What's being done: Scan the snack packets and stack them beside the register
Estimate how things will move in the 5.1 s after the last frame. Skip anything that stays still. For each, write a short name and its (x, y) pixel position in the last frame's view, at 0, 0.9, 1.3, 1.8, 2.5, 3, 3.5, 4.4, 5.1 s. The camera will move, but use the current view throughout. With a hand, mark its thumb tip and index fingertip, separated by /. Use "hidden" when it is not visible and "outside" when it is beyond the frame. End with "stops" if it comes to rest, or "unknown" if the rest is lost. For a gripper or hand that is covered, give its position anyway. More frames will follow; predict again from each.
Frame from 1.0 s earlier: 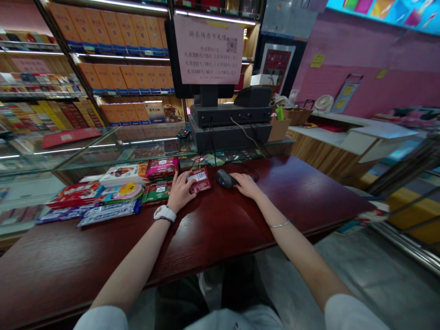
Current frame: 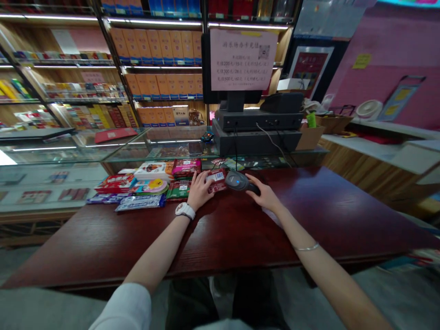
black handheld barcode scanner: (241, 182) (238, 183) (242, 183) (247, 187) (242, 186) (257, 192) stops
teal and maroon snack packet: (216, 181) (215, 180) (215, 180) (217, 181) (219, 181) (218, 181) (223, 182) (227, 189) (222, 193)
left hand: (212, 191)/(214, 184) (212, 191)/(214, 183) (213, 190)/(213, 183) (212, 191)/(215, 184) (213, 192)/(216, 184) (213, 191)/(215, 184) (218, 192)/(216, 181) (212, 189)/(217, 179) (221, 203)/(222, 176)
right hand: (247, 191)/(245, 175) (246, 192)/(244, 176) (250, 191)/(246, 173) (253, 193)/(246, 176) (236, 185)/(231, 170) (225, 192)/(223, 173) (225, 194)/(230, 167) (224, 196)/(220, 177) (221, 198)/(217, 186)

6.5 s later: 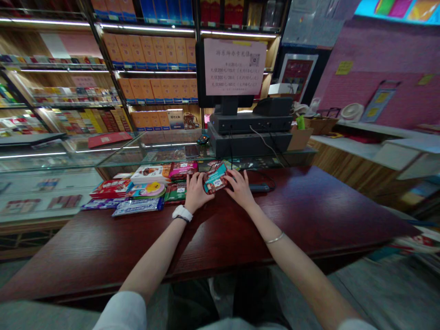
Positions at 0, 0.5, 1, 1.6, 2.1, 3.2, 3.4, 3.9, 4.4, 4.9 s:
teal and maroon snack packet: (217, 179) (221, 184) (220, 193) (221, 196) (215, 187) (284, 200) (297, 202) (304, 202) (303, 198) (296, 181)
left hand: (212, 194)/(206, 175) (213, 186)/(211, 186) (206, 191)/(219, 177) (210, 195)/(218, 181) (211, 196)/(212, 177) (277, 211)/(280, 188) (293, 214)/(291, 193) (300, 221)/(296, 200) (300, 223)/(294, 205) (296, 198)/(289, 186)
right hand: (227, 187)/(223, 178) (229, 183)/(223, 182) (228, 186)/(223, 185) (230, 184)/(221, 180) (219, 198)/(215, 178) (291, 210)/(279, 193) (300, 213)/(293, 196) (305, 217)/(302, 202) (302, 220)/(300, 206) (296, 195)/(293, 186)

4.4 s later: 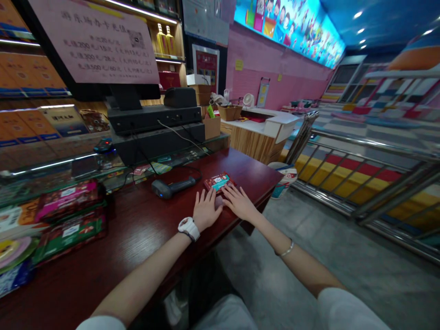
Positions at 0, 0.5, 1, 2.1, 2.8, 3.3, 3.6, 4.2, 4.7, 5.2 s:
teal and maroon snack packet: (219, 182) (215, 167) (208, 160) stops
left hand: (222, 204)/(216, 190) (218, 182)/(212, 173) (213, 174)/(208, 166) (212, 173)/(208, 167) (213, 180)/(209, 173) (195, 186)/(193, 173) (167, 198)/(166, 181) (84, 238)/(83, 216) (51, 253)/(46, 241) (64, 250)/(54, 240)
right hand: (223, 200)/(221, 188) (218, 179)/(216, 172) (212, 169)/(210, 164) (212, 168)/(211, 163) (218, 169)/(216, 166) (203, 179)/(198, 170) (179, 188)/(173, 176) (103, 223)/(95, 206) (89, 237)/(90, 217) (91, 245)/(87, 224)

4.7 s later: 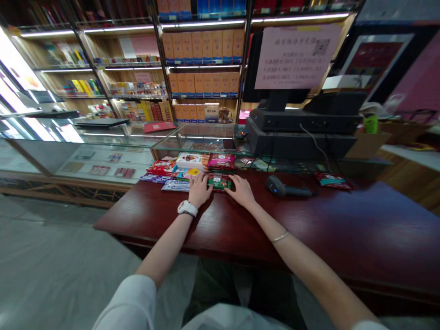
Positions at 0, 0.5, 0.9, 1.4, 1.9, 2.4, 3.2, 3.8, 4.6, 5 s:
green and maroon snack packet: (219, 182) (219, 182) (220, 185) (221, 183) (234, 159) (256, 160) (254, 163) (255, 165) stops
left hand: (212, 185)/(210, 177) (215, 187)/(212, 179) (218, 190)/(215, 182) (217, 188)/(216, 182) (230, 170)/(228, 163) (249, 171)/(247, 167) (244, 174)/(246, 168) (246, 176)/(250, 170) (245, 179)/(255, 168) (242, 179)/(253, 166)
right hand: (226, 188)/(229, 176) (223, 193)/(223, 180) (226, 193)/(225, 182) (228, 189)/(224, 181) (243, 171)/(238, 162) (262, 173)/(260, 164) (260, 177)/(257, 167) (266, 177)/(259, 169) (259, 172)/(259, 171) (259, 171)/(258, 171)

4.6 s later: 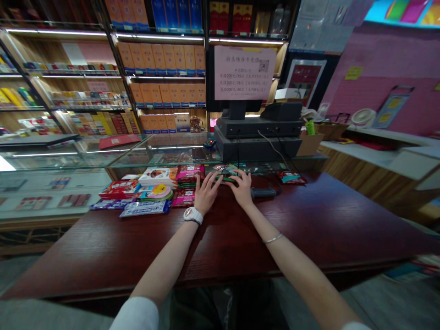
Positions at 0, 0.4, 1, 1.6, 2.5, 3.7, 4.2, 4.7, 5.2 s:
black handheld barcode scanner: (260, 193) (260, 193) (260, 193) (260, 193) (250, 192) (249, 191) (244, 187) (231, 197) (233, 196)
green and maroon snack packet: (228, 173) (226, 176) (222, 185) (221, 187) (220, 185) (220, 184) (217, 184) (215, 182) (214, 180)
left hand: (215, 190)/(223, 177) (212, 189)/(221, 175) (215, 194)/(221, 180) (216, 196)/(220, 185) (216, 195)/(218, 184) (217, 195)/(218, 184) (215, 194)/(216, 183) stops
right hand: (228, 180)/(228, 179) (227, 179)/(227, 179) (226, 194)/(221, 176) (227, 194)/(223, 185) (254, 186)/(254, 174) (254, 197)/(248, 183) (249, 194)/(244, 177) (238, 206)/(229, 193) (239, 204)/(232, 189)

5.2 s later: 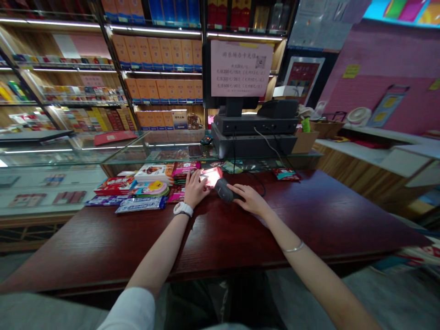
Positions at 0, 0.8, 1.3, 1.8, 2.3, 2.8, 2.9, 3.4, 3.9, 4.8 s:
black handheld barcode scanner: (228, 192) (233, 186) (233, 183) (226, 189) (227, 190) (227, 195) (227, 195) hidden hidden hidden
green and maroon snack packet: (210, 177) (210, 178) (205, 174) (197, 171) (206, 172) (224, 182) stops
left hand: (207, 188)/(208, 180) (208, 188)/(209, 178) (205, 185)/(204, 176) (200, 181)/(197, 174) (205, 183)/(204, 175) (219, 191)/(221, 184) (219, 192)/(222, 184) (223, 194)/(226, 187) (220, 187)/(222, 174) (214, 189)/(219, 187)
right hand: (234, 200)/(227, 185) (238, 194)/(234, 177) (238, 191)/(233, 175) (231, 197)/(225, 179) (235, 190)/(229, 176) (230, 191)/(232, 170) (230, 190)/(234, 168) (234, 183)/(236, 176) (235, 181)/(237, 177) (238, 188)/(233, 187)

